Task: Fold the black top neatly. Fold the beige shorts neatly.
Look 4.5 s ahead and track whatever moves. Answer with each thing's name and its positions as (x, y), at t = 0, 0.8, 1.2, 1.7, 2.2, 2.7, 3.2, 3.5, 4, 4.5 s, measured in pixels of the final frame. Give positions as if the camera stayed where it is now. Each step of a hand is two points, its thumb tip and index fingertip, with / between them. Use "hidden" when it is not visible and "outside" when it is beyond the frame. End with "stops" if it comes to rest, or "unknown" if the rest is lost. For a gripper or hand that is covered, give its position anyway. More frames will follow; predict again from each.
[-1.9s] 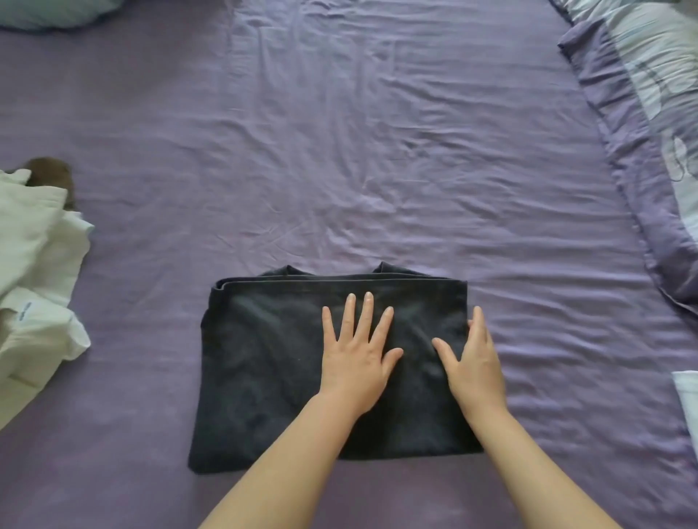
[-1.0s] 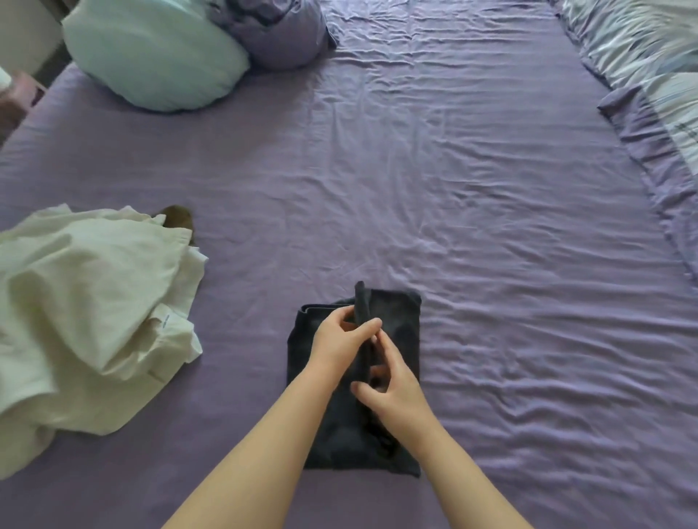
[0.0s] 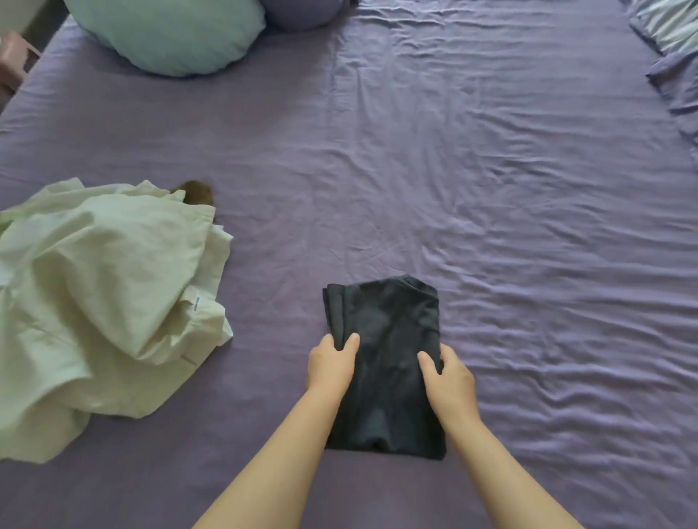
black top: (385, 366) outside outside outside outside stops
left hand: (353, 332)/(341, 341) outside outside outside outside outside unknown
right hand: (421, 352)/(421, 349) outside outside outside outside outside unknown

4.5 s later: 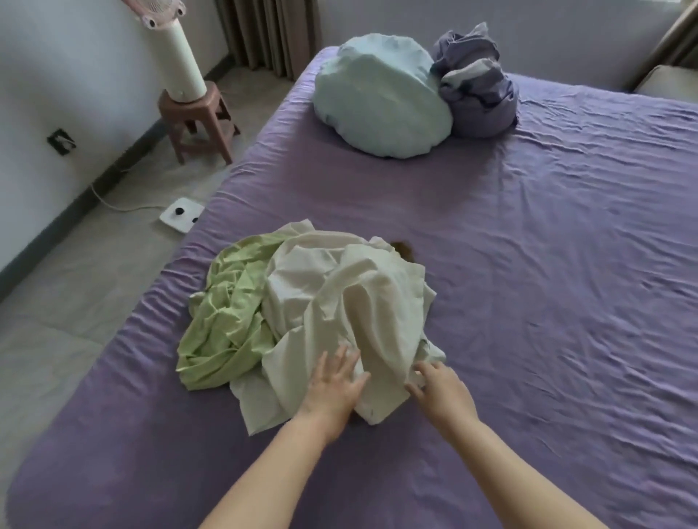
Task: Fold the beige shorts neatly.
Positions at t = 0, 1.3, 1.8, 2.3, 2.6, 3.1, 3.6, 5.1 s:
beige shorts: (354, 327) (669, 385) outside outside outside outside outside outside
left hand: (334, 395)/(365, 362) outside unknown
right hand: (406, 375)/(413, 361) outside unknown

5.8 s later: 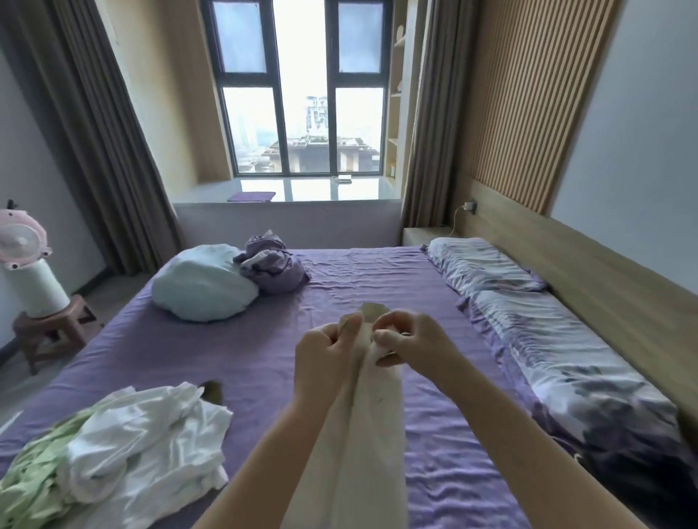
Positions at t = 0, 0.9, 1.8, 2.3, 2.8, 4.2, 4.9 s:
beige shorts: (354, 431) (377, 420) (365, 508) outside outside (372, 504) (377, 488)
left hand: (356, 316)/(342, 355) (358, 322)/(359, 327) outside outside (327, 523)/(317, 493) (394, 457)/(393, 449) (392, 435)/(395, 433)
right hand: (376, 337)/(371, 334) (407, 355)/(406, 336) outside outside (392, 518)/(398, 478) (395, 439)/(403, 438) (422, 442)/(416, 434)

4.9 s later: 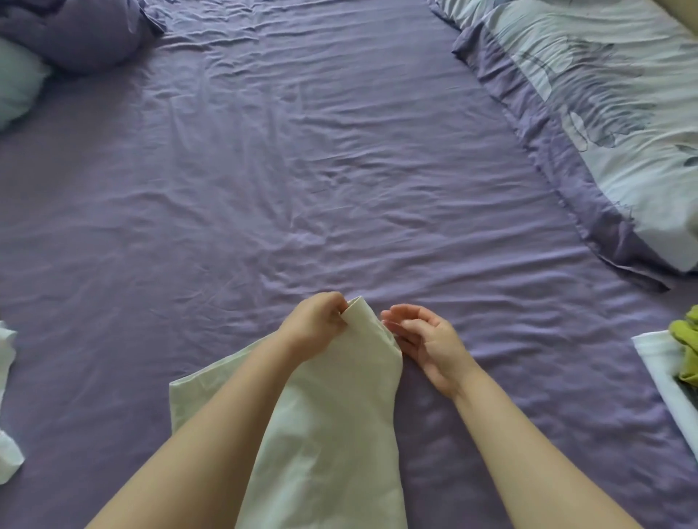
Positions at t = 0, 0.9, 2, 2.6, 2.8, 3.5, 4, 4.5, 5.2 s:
beige shorts: (316, 431) (302, 468) outside outside outside (248, 447) (254, 442) (243, 471) outside
left hand: (341, 321)/(347, 319) (367, 378)/(350, 333) outside outside (116, 480)/(173, 457) (203, 429)/(198, 446) (249, 431)/(214, 395) (212, 423)/(203, 430) (436, 477)/(425, 463)
right hand: (399, 324)/(387, 313) (387, 358)/(396, 334) outside (345, 525)/(327, 523) (375, 417)/(346, 396) (353, 399)/(357, 360) (295, 430)/(302, 382) (337, 416)/(387, 350) outside

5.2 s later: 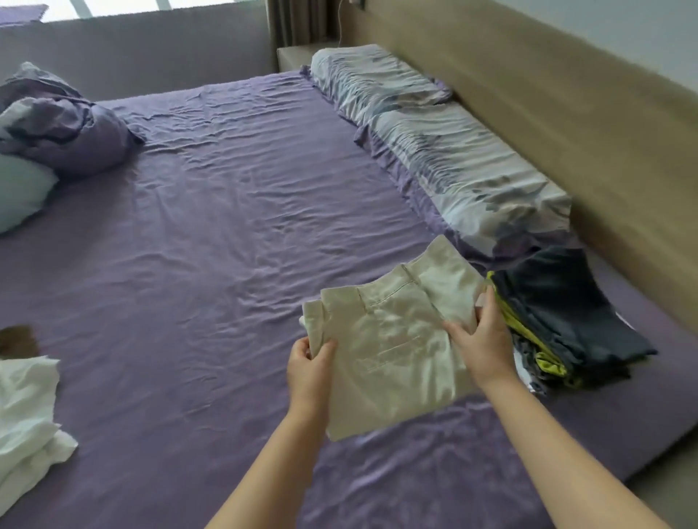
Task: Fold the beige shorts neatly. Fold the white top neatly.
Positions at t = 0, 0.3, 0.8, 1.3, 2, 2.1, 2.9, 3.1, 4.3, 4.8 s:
beige shorts: (395, 344) (539, 315) (613, 293) (595, 309) (583, 322) stops
white top: (24, 414) (24, 414) (24, 414) (24, 414) (24, 414) (24, 414) (24, 414) (24, 414) (24, 414) outside
left hand: (333, 341)/(329, 339) (458, 321)/(453, 312) (548, 304)/(534, 283) (539, 335)/(525, 316) (447, 451)/(427, 450) (397, 507)/(375, 500) unknown
right hand: (446, 320)/(487, 280) (578, 295)/(616, 265) (647, 277)/(673, 250) (576, 321)/(577, 306) (479, 429)/(468, 402) (435, 476)/(427, 443) outside outside outside outside

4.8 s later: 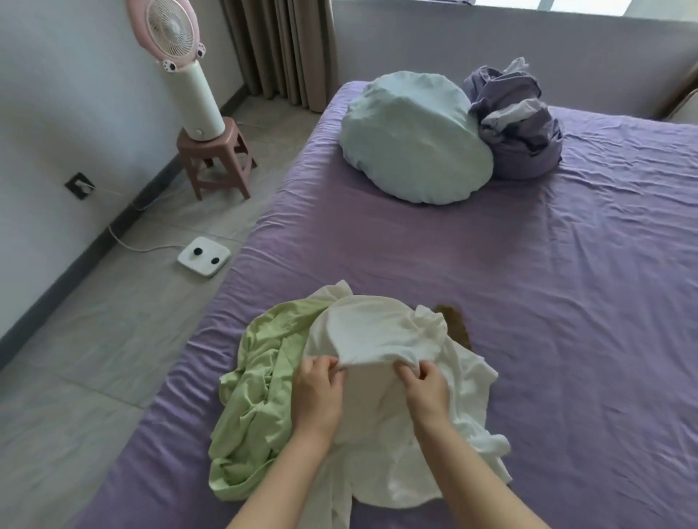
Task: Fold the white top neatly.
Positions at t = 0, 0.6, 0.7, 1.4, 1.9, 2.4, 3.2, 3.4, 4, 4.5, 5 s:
white top: (377, 360) (553, 495) outside outside hidden hidden hidden hidden hidden hidden hidden
left hand: (341, 367)/(336, 365) outside/(691, 369) unknown
right hand: (397, 365)/(407, 378) outside outside unknown

